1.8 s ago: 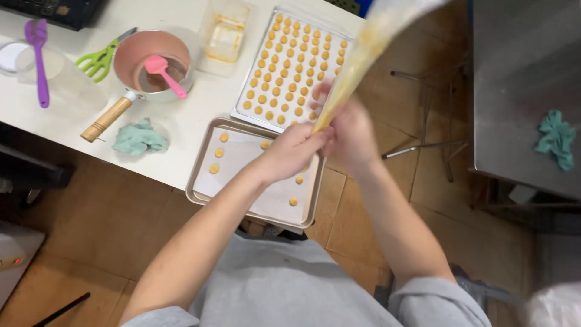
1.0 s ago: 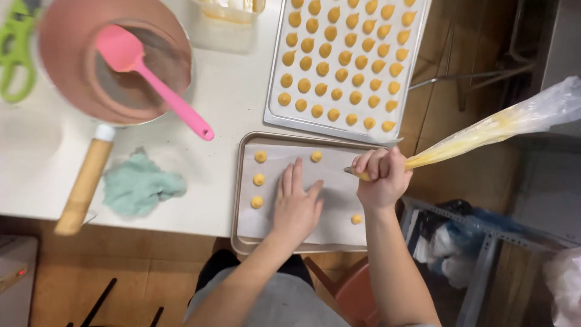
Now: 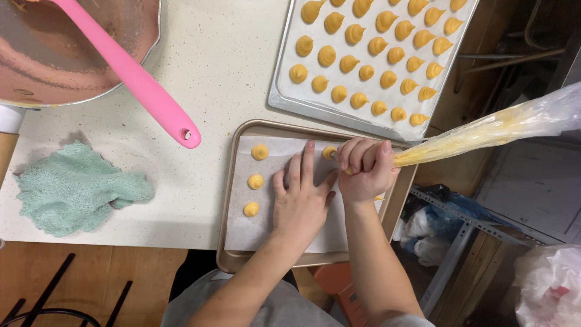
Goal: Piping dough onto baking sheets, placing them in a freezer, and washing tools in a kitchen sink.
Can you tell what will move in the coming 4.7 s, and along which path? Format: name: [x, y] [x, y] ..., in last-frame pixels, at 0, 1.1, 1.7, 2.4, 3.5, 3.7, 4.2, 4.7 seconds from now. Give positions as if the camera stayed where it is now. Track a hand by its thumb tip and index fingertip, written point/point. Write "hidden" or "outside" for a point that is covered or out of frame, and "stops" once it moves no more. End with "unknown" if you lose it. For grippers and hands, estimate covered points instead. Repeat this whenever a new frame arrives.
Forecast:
piping bag with yellow dough: [458, 141] [516, 176] [472, 176] [445, 166] [435, 165] [437, 166] [479, 195] [457, 176]
left hand: [330, 192]/[335, 170] [329, 190]/[336, 167] [339, 233]/[340, 207] [335, 238]/[334, 218] [333, 233]/[335, 210] [332, 232]/[336, 208] [336, 230]/[334, 212] [333, 239]/[327, 221]
right hand: [390, 144]/[372, 172] [466, 173]/[426, 200] [408, 177]/[385, 200] [387, 162]/[367, 186] [384, 159]/[366, 184] [385, 158]/[366, 184] [437, 195]/[404, 217] [417, 174]/[390, 195]

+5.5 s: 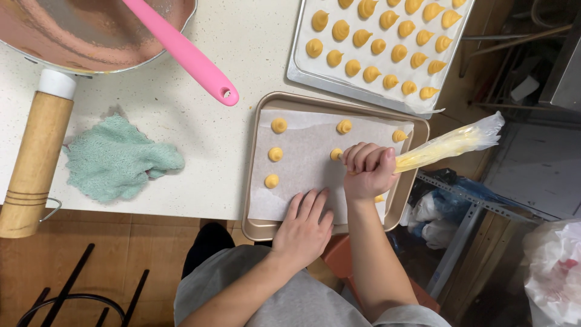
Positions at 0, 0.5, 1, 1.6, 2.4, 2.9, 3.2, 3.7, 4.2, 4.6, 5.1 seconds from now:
piping bag with yellow dough: [424, 154] [424, 156] [425, 157] [463, 214] [414, 195] [412, 193] [411, 194] [411, 192] [412, 190] [475, 229] [427, 188]
right hand: [392, 149]/[373, 171] [394, 148]/[373, 171] [396, 149]/[375, 171] [417, 218]/[392, 232] [378, 194]/[359, 208] [380, 188]/[361, 203] [383, 188]/[363, 204] [382, 188]/[362, 204] [386, 187]/[367, 204] [455, 226]/[423, 243] [407, 184]/[389, 209]

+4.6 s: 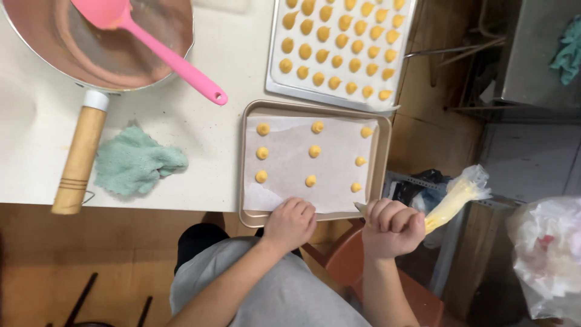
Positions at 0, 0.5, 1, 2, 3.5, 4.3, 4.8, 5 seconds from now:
piping bag with yellow dough: [438, 216] [398, 183] [381, 168] [378, 167] [402, 297] [433, 297] [468, 284] [434, 280]
left hand: [314, 216]/[310, 213] [316, 212]/[313, 209] [321, 211]/[316, 206] [320, 209]/[316, 203] [352, 236]/[376, 259] [380, 223]/[374, 256] [415, 229]/[430, 246] [408, 227]/[418, 210]
right hand: [421, 214]/[397, 231] [381, 180]/[368, 203] [359, 172]/[351, 189] [355, 168]/[346, 185] [402, 288]/[373, 278] [495, 303]/[463, 325] [504, 313]/[480, 267] [424, 251]/[397, 208]

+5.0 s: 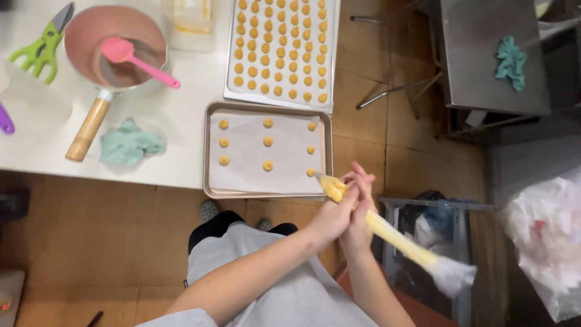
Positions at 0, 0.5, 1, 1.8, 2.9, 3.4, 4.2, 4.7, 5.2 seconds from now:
piping bag with yellow dough: [383, 229] [358, 191] [381, 160] [356, 152] [350, 156] [350, 155] [351, 155] [351, 155] [362, 162]
left hand: [357, 187]/[369, 179] [323, 182]/[330, 196] [298, 222]/[301, 223] [223, 148]/[227, 151] [221, 149]/[224, 152] [220, 148]/[222, 151] [220, 148]/[222, 152] stops
right hand: [368, 202]/[350, 176] [338, 169]/[324, 165] [367, 151]/[359, 165] [339, 153]/[334, 169] [339, 154]/[333, 169] [339, 153]/[333, 168] [340, 152]/[334, 166] [340, 153]/[334, 166] [352, 160]/[346, 174]

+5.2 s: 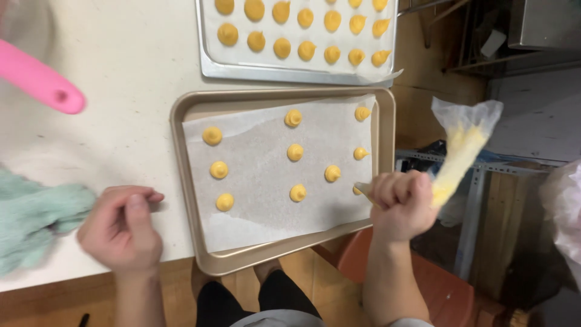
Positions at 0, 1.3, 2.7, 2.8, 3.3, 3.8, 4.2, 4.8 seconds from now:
piping bag with yellow dough: [447, 182] hidden hidden hidden outside [289, 274] [285, 256] [288, 252]

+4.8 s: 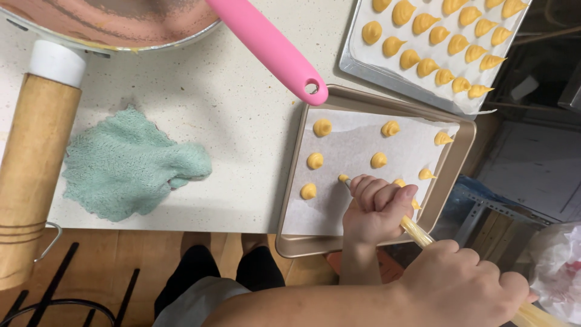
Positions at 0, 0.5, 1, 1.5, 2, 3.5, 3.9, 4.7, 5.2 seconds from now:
piping bag with yellow dough: [427, 242] [429, 241] [431, 238] [430, 239] [441, 242] hidden outside [453, 250] [444, 247]
left hand: [505, 305]/[472, 299] [515, 306]/[478, 300] [514, 298]/[479, 299] [526, 295]/[483, 298] [557, 315]/[515, 301] unknown
right hand: [415, 191]/[381, 213] [420, 190]/[386, 213] [419, 186]/[385, 210] [415, 188]/[385, 210] [412, 188]/[388, 209] outside/[553, 200] [400, 210]/[370, 182] [430, 182]/[388, 208] [416, 178]/[380, 205]

